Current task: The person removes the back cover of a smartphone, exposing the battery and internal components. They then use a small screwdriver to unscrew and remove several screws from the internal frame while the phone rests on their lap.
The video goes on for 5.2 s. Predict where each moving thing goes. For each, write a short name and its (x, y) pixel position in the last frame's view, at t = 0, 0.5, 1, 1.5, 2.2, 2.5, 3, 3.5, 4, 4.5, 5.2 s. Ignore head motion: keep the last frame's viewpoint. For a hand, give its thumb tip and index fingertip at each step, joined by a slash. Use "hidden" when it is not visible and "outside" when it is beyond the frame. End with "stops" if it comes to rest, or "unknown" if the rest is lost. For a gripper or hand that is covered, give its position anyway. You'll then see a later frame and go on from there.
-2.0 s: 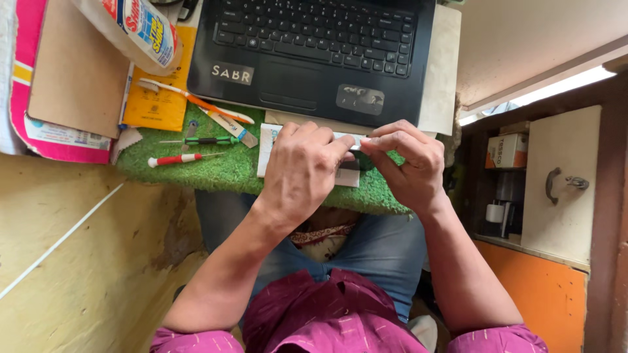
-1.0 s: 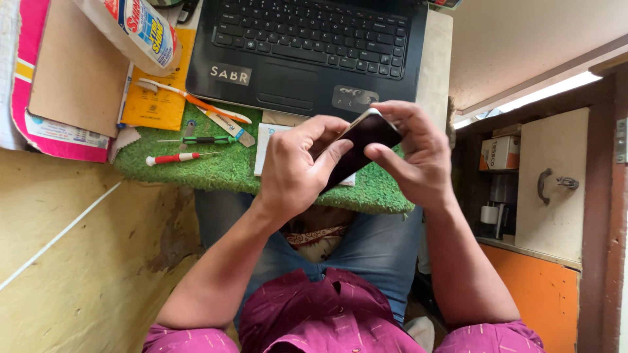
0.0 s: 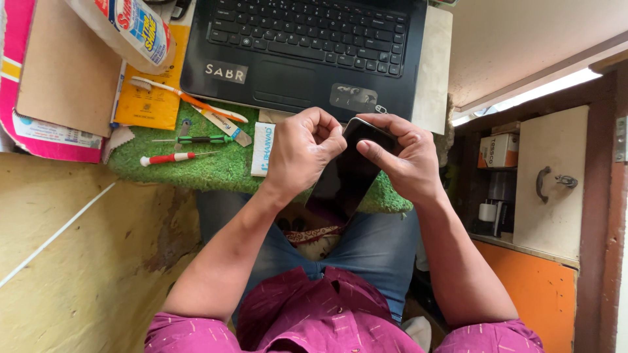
black-screen smartphone: (350, 174) (356, 182) (355, 182) (362, 178) (395, 175) (393, 169) (380, 166) (364, 153) (361, 149) (359, 146) (357, 144)
SIM card tray: hidden hidden hidden (344, 138) (343, 102) (343, 103) (339, 88) stops
left hand: (344, 135)/(340, 134) (347, 138)/(344, 143) (340, 138)/(338, 144) (341, 127)/(338, 137) (336, 93)/(328, 106) (338, 94)/(324, 108) (371, 140)/(377, 112) (345, 123)/(352, 109) (341, 121)/(346, 107) (340, 121)/(345, 103) (336, 117)/(341, 102)
right hand: (359, 145)/(359, 121) (363, 150)/(358, 126) (362, 146)/(357, 123) (369, 141)/(364, 118) (407, 141)/(406, 117) (408, 140)/(410, 117) (394, 127)/(389, 108) (370, 121)/(368, 104) (366, 117)/(365, 102) (362, 114)/(362, 99) (358, 111)/(358, 99)

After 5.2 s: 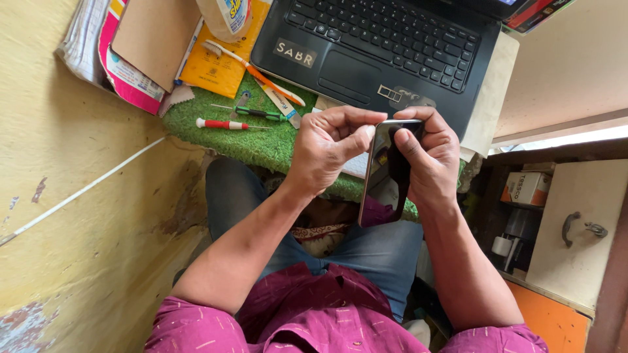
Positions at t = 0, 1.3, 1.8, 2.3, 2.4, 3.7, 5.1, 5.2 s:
black-screen smartphone: (389, 174) (427, 125) (438, 123) (446, 99) (429, 98) (389, 135) (385, 154) (386, 156)
left hand: (369, 133)/(379, 116) (384, 175)/(409, 124) (388, 172)/(408, 127) (399, 154)/(406, 132) (370, 124)/(393, 122) (406, 162)/(388, 100) (400, 178)/(395, 127) (399, 180)/(396, 131)
right hand: (400, 132)/(403, 116) (471, 87)/(471, 75) (488, 92)/(485, 75) (502, 109)/(506, 104) (482, 115)/(491, 113) (411, 158)/(407, 120) (423, 151)/(414, 144) (422, 156)/(417, 148)

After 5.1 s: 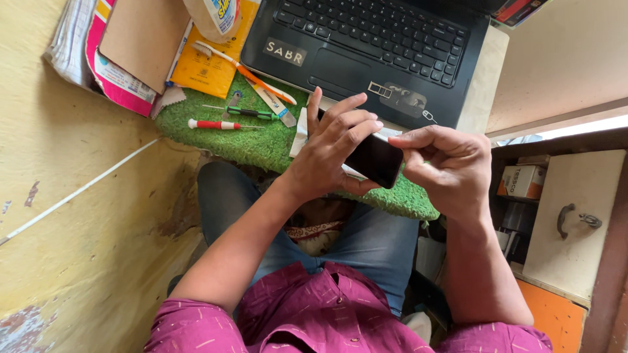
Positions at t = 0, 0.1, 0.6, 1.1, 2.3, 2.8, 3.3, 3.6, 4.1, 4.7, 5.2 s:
black-screen smartphone: (367, 155) (369, 157) (369, 159) (376, 122) (384, 144) (385, 145) (384, 177) (381, 186) (380, 139) (365, 129) (361, 133)
left hand: (385, 181)/(376, 125) (384, 183)/(378, 129) (377, 190)/(383, 141) (378, 162)/(319, 72) (392, 191)/(365, 93) (384, 194)/(372, 96) (359, 214)/(388, 113) (346, 218)/(396, 128) (370, 192)/(370, 86) (376, 172)/(345, 82) (373, 169)/(346, 83)
right hand: (409, 150)/(398, 143) (408, 156)/(402, 147) (409, 158)/(396, 131) (447, 138)/(433, 120) (419, 138)/(417, 107) (429, 135)/(427, 125) (415, 151)/(406, 133) (417, 157)/(413, 151) (427, 126)/(415, 101) (383, 150)/(380, 113) (387, 146)/(395, 95)

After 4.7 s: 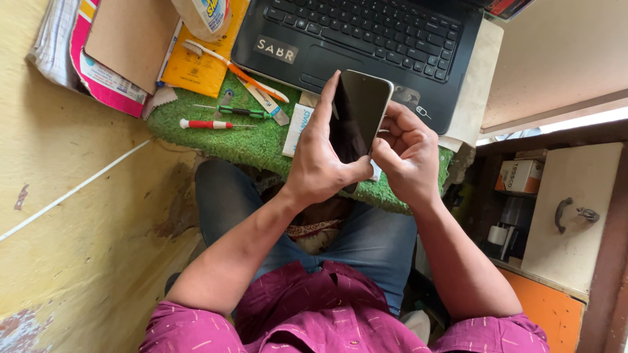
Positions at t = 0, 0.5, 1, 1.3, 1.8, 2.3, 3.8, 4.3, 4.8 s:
black-screen smartphone: (357, 120) (354, 123) (339, 118) (326, 113) (320, 118) (322, 122) (320, 117) stops
white phone back cover: hidden (385, 109) (370, 121) (365, 118) (413, 81) (404, 79) (398, 67) stops
SIM card tray: (373, 84) (373, 84) (373, 84) (373, 84) (373, 84) (373, 84) (373, 84) (371, 105) hidden
left hand: (369, 163)/(336, 72) (366, 159)/(337, 73) (342, 139)/(338, 72) (317, 127)/(336, 77) (288, 87)/(331, 77) (294, 89)/(334, 82) (290, 84)/(331, 77) stops
right hand: (376, 141)/(372, 103) (381, 137)/(388, 85) (388, 129)/(379, 116) (370, 146)/(379, 110) (439, 91)/(446, 70) (408, 100)/(435, 55) (381, 124)/(396, 91) (379, 117)/(381, 110) (404, 78)/(411, 77)

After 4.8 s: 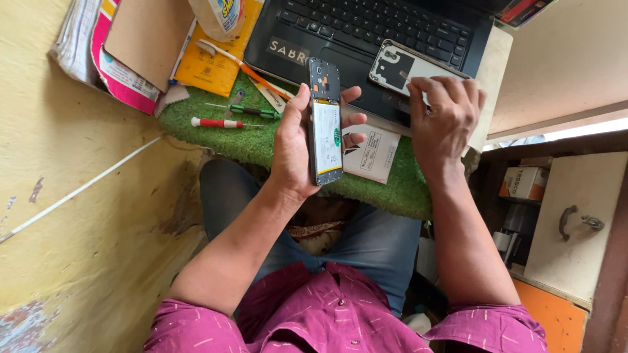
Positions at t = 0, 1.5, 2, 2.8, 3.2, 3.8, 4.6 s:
black-screen smartphone: (326, 122) (329, 136) (323, 138) (340, 140) (343, 145) (348, 148) (348, 148)
left hand: (296, 87)/(335, 81) (293, 116)/(304, 96) (283, 147)/(307, 120) (331, 100)/(317, 110) (334, 104)/(321, 114) (338, 96)/(328, 107) (336, 98)/(323, 114)
right hand: (410, 84)/(417, 84) (344, 156)/(345, 140) (345, 165)/(341, 155) (367, 132)/(359, 131) (368, 135)/(360, 139) (371, 132)/(368, 136) (370, 134)/(366, 141)

